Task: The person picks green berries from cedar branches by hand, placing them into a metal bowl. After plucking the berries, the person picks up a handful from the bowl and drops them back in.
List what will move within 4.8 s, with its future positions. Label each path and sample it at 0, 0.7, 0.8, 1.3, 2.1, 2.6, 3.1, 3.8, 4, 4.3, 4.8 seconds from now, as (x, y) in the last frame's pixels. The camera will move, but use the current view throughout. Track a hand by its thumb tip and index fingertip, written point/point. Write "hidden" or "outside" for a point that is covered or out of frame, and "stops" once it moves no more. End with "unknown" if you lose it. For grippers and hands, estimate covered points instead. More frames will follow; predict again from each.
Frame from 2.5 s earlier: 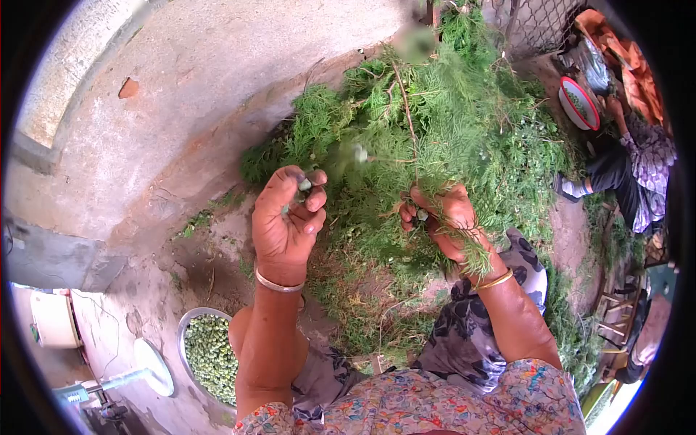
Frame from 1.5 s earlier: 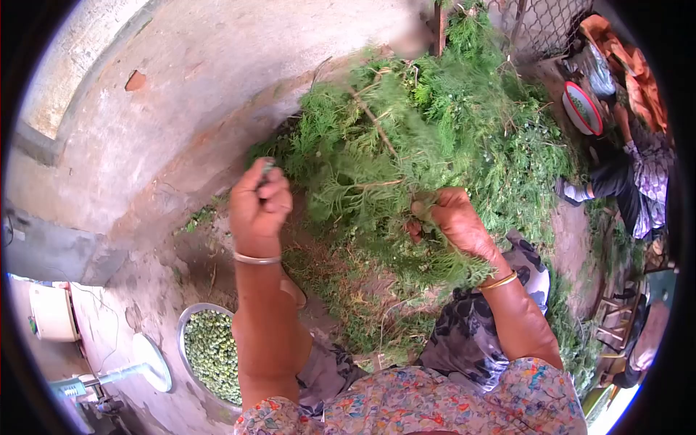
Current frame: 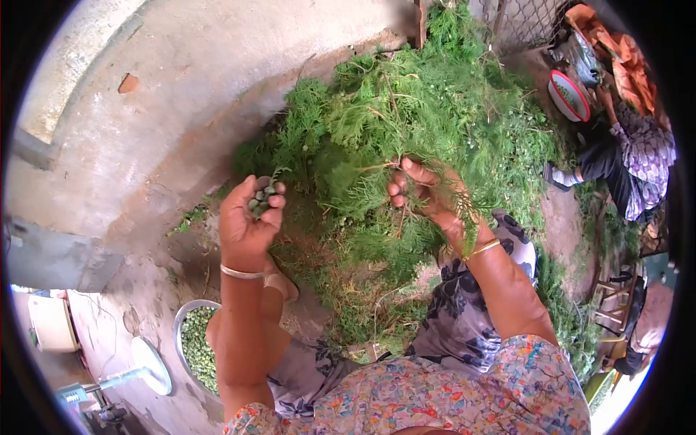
cedar branch: (400, 158) (308, 248) (295, 269) (366, 296) (605, 273) hidden hidden hidden hidden hidden hidden
cedar branch: hidden hidden hidden hidden hidden hidden (376, 185) (379, 160) (381, 153) (384, 148) (389, 143)
handful of green berries: (262, 198) (267, 339) (289, 348) (266, 379) hidden hidden hidden hidden hidden hidden hidden
left hand: (253, 177)/(266, 176) (256, 314)/(257, 312) (281, 325)/(282, 321) (245, 357)/(251, 356) (176, 322)/(180, 324) (319, 239)/(312, 236) (395, 212)/(385, 212) (388, 199)/(386, 202) (401, 212)/(401, 212) (393, 226)/(392, 215) (325, 202)/(320, 194)
right hand: (408, 160)/(401, 169) (317, 318)/(320, 293) (312, 339)/(309, 317) (348, 362)/(354, 356) (599, 287)/(592, 287) (587, 309)/(589, 308) (448, 212)/(449, 191) (431, 211)/(441, 201) (397, 207)/(409, 196) (384, 187)/(393, 192) (396, 171)/(409, 176)

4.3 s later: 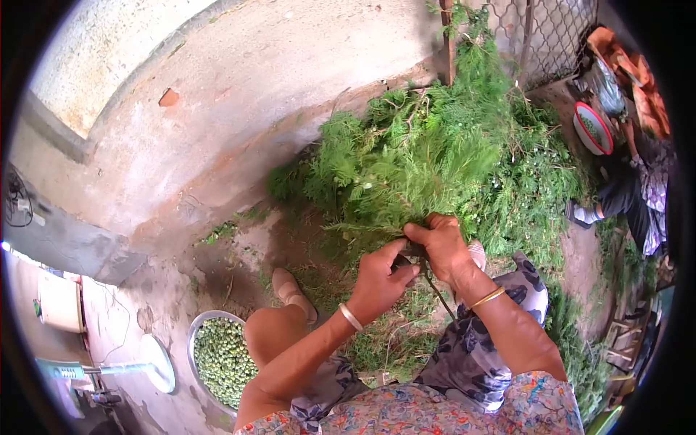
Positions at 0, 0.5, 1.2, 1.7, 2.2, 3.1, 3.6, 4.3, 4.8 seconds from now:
cedar branch: (408, 190) (413, 186) (404, 200) (418, 192) (389, 206) (392, 205) (390, 196) (393, 191) (389, 202)
handful of green berries: hidden (347, 231) (318, 246) (279, 242) (313, 233) (325, 257) (345, 286) (320, 266) (313, 250)
left hand: (410, 263)/(410, 253) (350, 236)/(346, 228) (330, 234)/(331, 234) (266, 217)/(278, 226) (338, 235)/(332, 225) (341, 255)/(336, 247) (357, 272)/(351, 260) (319, 237)/(326, 244) (325, 231)/(323, 229)
right hand: (405, 227)/(413, 232) (417, 212)/(429, 218) (403, 227)/(413, 232) (425, 220)/(439, 230) (391, 251)/(407, 256) (390, 259)/(401, 264) (395, 240)/(397, 243) (410, 216)/(422, 229) (392, 238)/(406, 248)

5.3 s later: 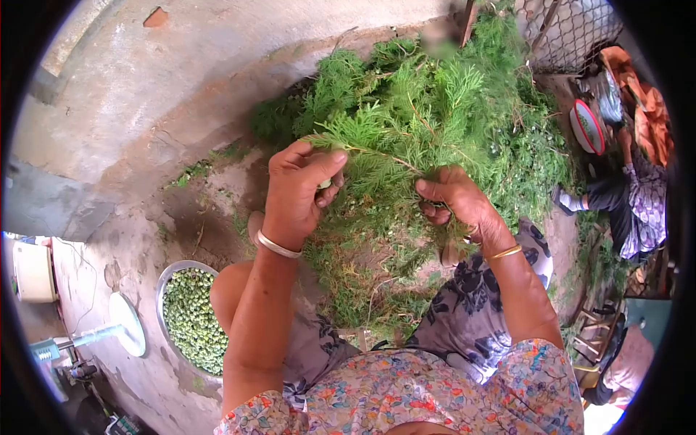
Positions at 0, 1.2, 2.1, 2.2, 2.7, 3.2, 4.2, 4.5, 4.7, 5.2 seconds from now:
cedar branch: (419, 136) (456, 125) (474, 133) (510, 138) (595, 287) hidden hidden hidden hidden hidden
handful of green berries: (324, 185) (171, 234) hidden hidden hidden hidden hidden hidden hidden hidden
left hand: (343, 155)/(337, 156) (138, 216)/(160, 211) (202, 357)/(201, 354) (196, 350)/(198, 348) (193, 289)/(198, 282) (375, 240)/(369, 239) (390, 232)/(387, 229) (399, 232)/(398, 225) (413, 219)/(419, 207) (403, 229)/(411, 222)
right hand: (414, 184)/(432, 201) (487, 143)/(477, 148) (484, 182)/(484, 181) (525, 184)/(526, 183) (585, 330)/(583, 335) (581, 268)/(584, 260) (495, 244)/(500, 233) (506, 233)/(512, 222) (506, 231)/(511, 221) (499, 235)/(503, 222)

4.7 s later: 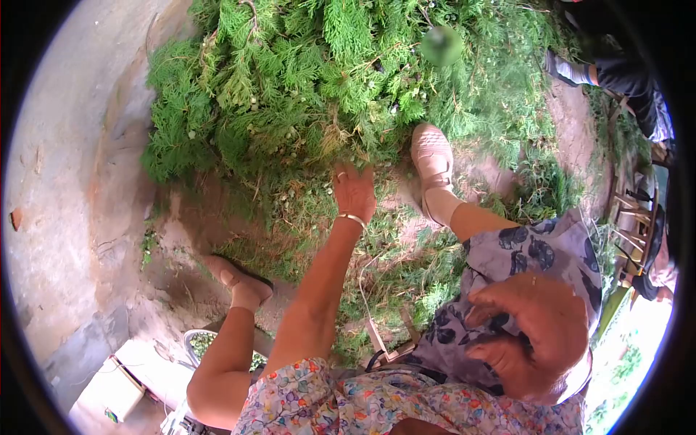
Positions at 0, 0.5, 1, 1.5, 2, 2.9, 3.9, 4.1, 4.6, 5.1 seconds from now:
handful of cedar sprigs: hidden hidden hidden hidden (324, 212) (332, 207) (129, 384) (131, 370) (121, 351) (120, 358)
left hand: (361, 188)/(362, 167) (355, 205)/(361, 190) (342, 241)/(344, 224) (295, 160)/(298, 161) (310, 177)/(298, 170) (354, 223)/(341, 201) (124, 397)/(117, 359) (125, 380)/(120, 343) (116, 364)/(111, 334) (115, 370)/(107, 340)
right hand: (460, 350)/(485, 299) (439, 363)/(462, 307) (412, 368)/(442, 313) (395, 366)/(425, 314) (407, 363)/(434, 314) (397, 354)/(418, 310) (154, 391)/(139, 373) (148, 375)/(139, 359) (126, 350)/(120, 313) (116, 349)/(117, 323)

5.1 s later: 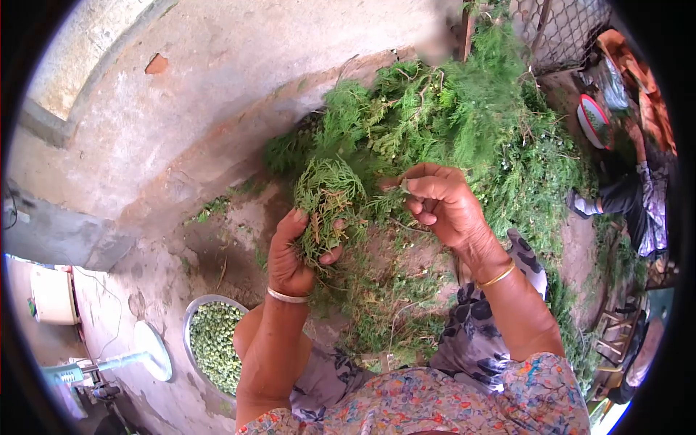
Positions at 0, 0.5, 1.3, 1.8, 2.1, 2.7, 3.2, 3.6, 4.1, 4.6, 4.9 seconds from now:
handful of cedar sprigs: (327, 207) (322, 209) (351, 228) (353, 222) (336, 221) (344, 231) (341, 221) (346, 221) (346, 215) (341, 215) (299, 198)
handful of green berries: (409, 189) hidden hidden hidden hidden hidden hidden hidden hidden (384, 233) (394, 232)
left hand: (297, 215)/(316, 193) (297, 214)/(314, 195) (347, 238)/(360, 215) (325, 211)/(349, 204) (308, 201)/(334, 193) (329, 205)/(349, 202) (319, 199)/(344, 192) (324, 200)/(345, 198) (321, 196)/(342, 194) (318, 193)/(339, 191) (276, 187)/(293, 175)
right hand: (413, 181)/(405, 177) (390, 184)/(387, 192) (375, 222)/(373, 210) (399, 193)/(389, 186) (406, 174)/(399, 173) (370, 244)/(362, 234) (386, 216)/(383, 222) (367, 230)/(365, 229) (371, 223)/(376, 228) (372, 215)/(369, 222) (381, 205)/(380, 215)

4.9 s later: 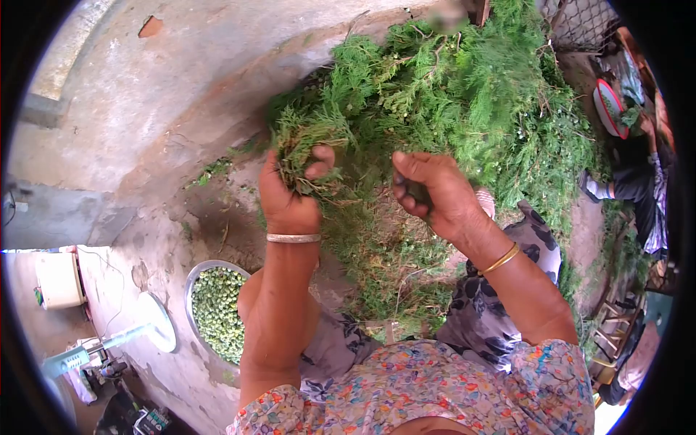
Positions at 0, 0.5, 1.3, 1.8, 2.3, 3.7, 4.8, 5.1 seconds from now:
handful of cedar sprigs: (304, 150) (287, 153) (322, 166) (335, 169) (327, 165) (335, 188) (348, 190) (352, 197)
handful of green berries: (413, 190) (384, 222) hidden hidden hidden (430, 172) (427, 155) (400, 190)
left hand: (279, 138)/(298, 124) (266, 146)/(277, 135) (291, 142)/(313, 137) (312, 145)/(335, 143) (301, 148)/(320, 140) (311, 158)/(342, 156) (324, 155)/(360, 158) (339, 159)/(367, 170)
right hand: (400, 158)/(398, 171) (360, 203)/(361, 217) (347, 211)/(355, 192) (359, 189)/(366, 192) (356, 198)/(364, 190) (427, 148)/(410, 151) (401, 156)/(398, 147) (377, 199)/(374, 190)

